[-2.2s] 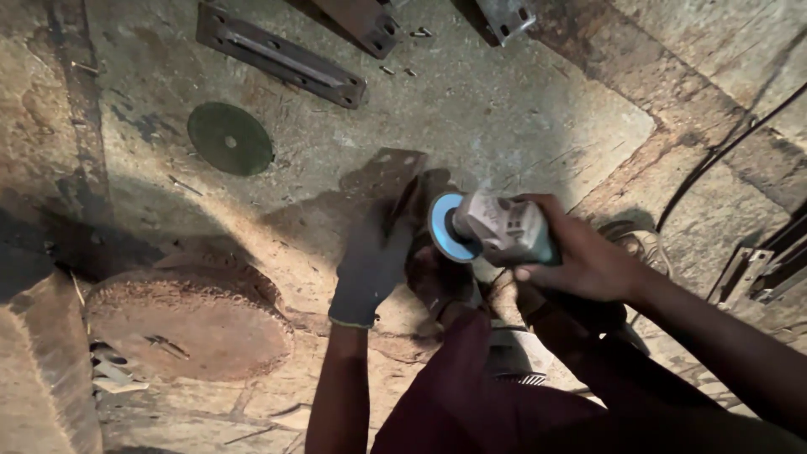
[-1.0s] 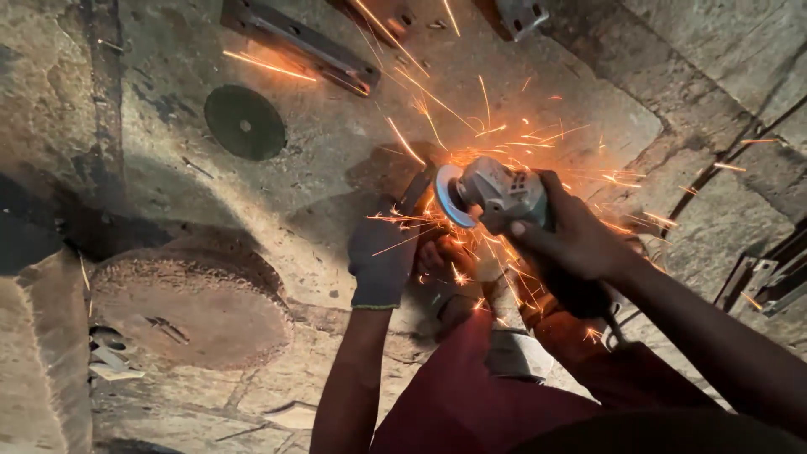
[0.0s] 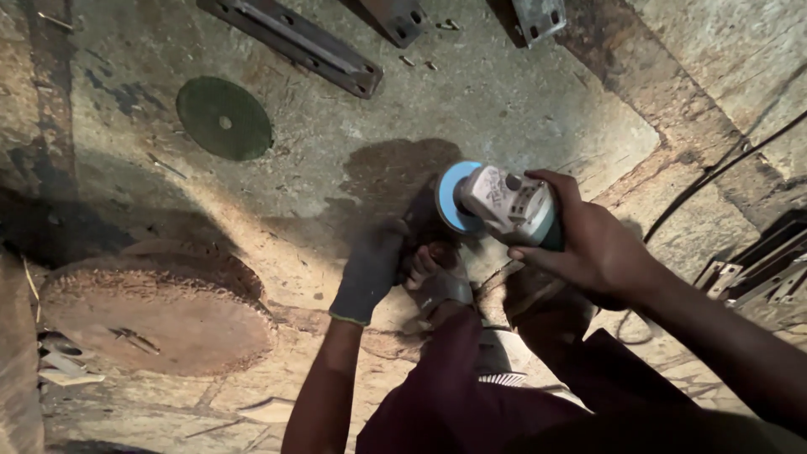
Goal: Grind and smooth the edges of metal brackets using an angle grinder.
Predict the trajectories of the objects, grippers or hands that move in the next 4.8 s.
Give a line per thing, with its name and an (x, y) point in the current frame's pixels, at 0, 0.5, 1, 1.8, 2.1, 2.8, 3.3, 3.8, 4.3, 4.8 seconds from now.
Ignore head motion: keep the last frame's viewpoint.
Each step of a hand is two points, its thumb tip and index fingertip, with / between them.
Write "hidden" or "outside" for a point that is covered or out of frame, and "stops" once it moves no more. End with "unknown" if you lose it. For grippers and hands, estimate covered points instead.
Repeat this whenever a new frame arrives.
angle grinder with blue disc: (526, 213) (517, 216) (516, 218) (538, 218) (536, 216) (560, 200) (508, 206) (535, 208) (531, 212) (506, 212)
metal bracket: (417, 217) (414, 211) (418, 214) (408, 210) (401, 203) (376, 196) (393, 215) (393, 201) (377, 187) (384, 191)
left hand: (398, 230)/(406, 235) (397, 226)/(401, 235) (399, 226)/(400, 239) (388, 227)/(395, 236) (381, 233)/(381, 227) (373, 213)/(392, 200) (382, 229)/(385, 213) (382, 208)/(395, 200) (391, 213)/(356, 185) (394, 212)/(370, 201)
right hand: (513, 258)/(535, 171) (507, 256)/(531, 170) (503, 259)/(538, 167) (522, 262)/(550, 168) (518, 262)/(543, 170) (542, 241)/(572, 158) (495, 251)/(517, 153) (518, 245)/(539, 166) (511, 246)/(534, 165) (493, 248)/(514, 169)

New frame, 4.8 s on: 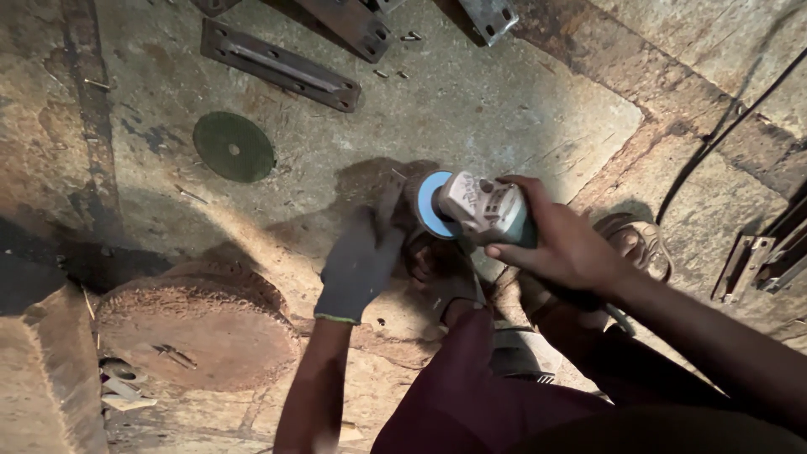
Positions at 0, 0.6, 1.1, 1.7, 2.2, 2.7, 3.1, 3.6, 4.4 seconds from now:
angle grinder with blue disc: (502, 217) (481, 213) (491, 221) (487, 203) (484, 210) (487, 217) (487, 227) (498, 235) (493, 232)
left hand: (399, 227)/(377, 219) (398, 232)/(379, 232) (402, 233)/(380, 227) (401, 226)/(379, 230) (401, 225)/(380, 224) (400, 231)/(380, 225) (400, 225)/(377, 224) (388, 242)/(385, 228) (393, 246)/(362, 222)
right hand: (492, 252)/(506, 176) (475, 243)/(490, 178) (486, 240)/(486, 185) (482, 213)/(482, 172) (482, 233)/(486, 174) (480, 250)/(494, 177) (482, 259)/(488, 191) (496, 264)/(498, 202) (486, 268)/(493, 194)

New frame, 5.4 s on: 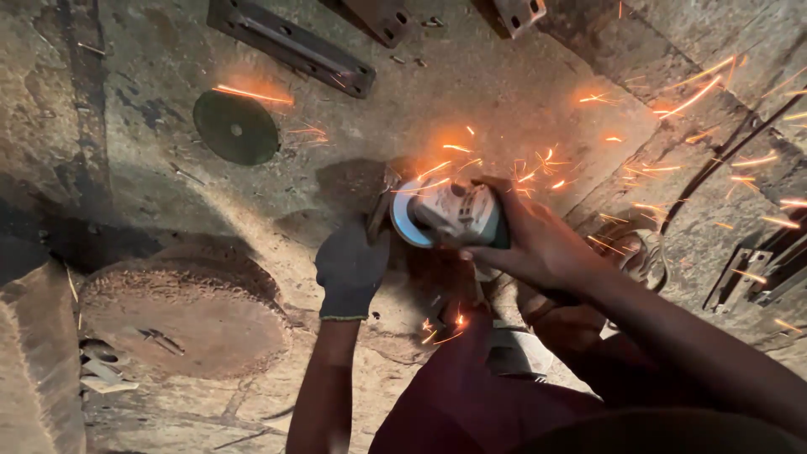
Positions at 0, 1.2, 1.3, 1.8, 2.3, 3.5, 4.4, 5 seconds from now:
angle grinder with blue disc: (474, 217) (472, 229) (474, 217) (455, 220) (472, 202) (489, 213) (499, 195) (473, 162)
metal bracket: (380, 212) (383, 205) (381, 200) (376, 208) (378, 208) (364, 195) (392, 190) (405, 187)
left hand: (386, 229)/(368, 230) (387, 228)/(369, 224) (384, 233)/(368, 224) (381, 228)/(368, 219) (385, 223)/(366, 227) (356, 220)/(356, 214) (403, 222)/(384, 201) (391, 215)/(398, 214)
right hand: (467, 255)/(484, 176) (464, 270)/(480, 187) (464, 265)/(483, 181) (451, 267)/(471, 179) (467, 226)/(481, 161) (483, 253)/(496, 177) (487, 244)/(507, 161) (465, 205)/(467, 111)

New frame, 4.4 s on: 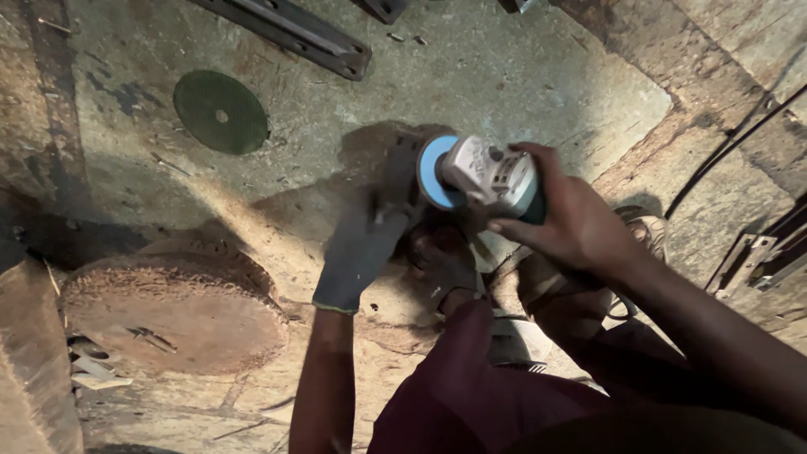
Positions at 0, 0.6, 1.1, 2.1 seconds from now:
angle grinder with blue disc: (507, 184) (482, 149) (476, 157) (491, 148)
metal bracket: (396, 179) (408, 177) (406, 180) (403, 161)
left hand: (407, 211)/(387, 191) (394, 205)/(400, 206) (395, 195)/(401, 197) (397, 187)/(396, 181)
right hand: (494, 235)/(515, 149) (472, 194)/(477, 96) (479, 175)/(465, 98) (486, 189)/(491, 92)

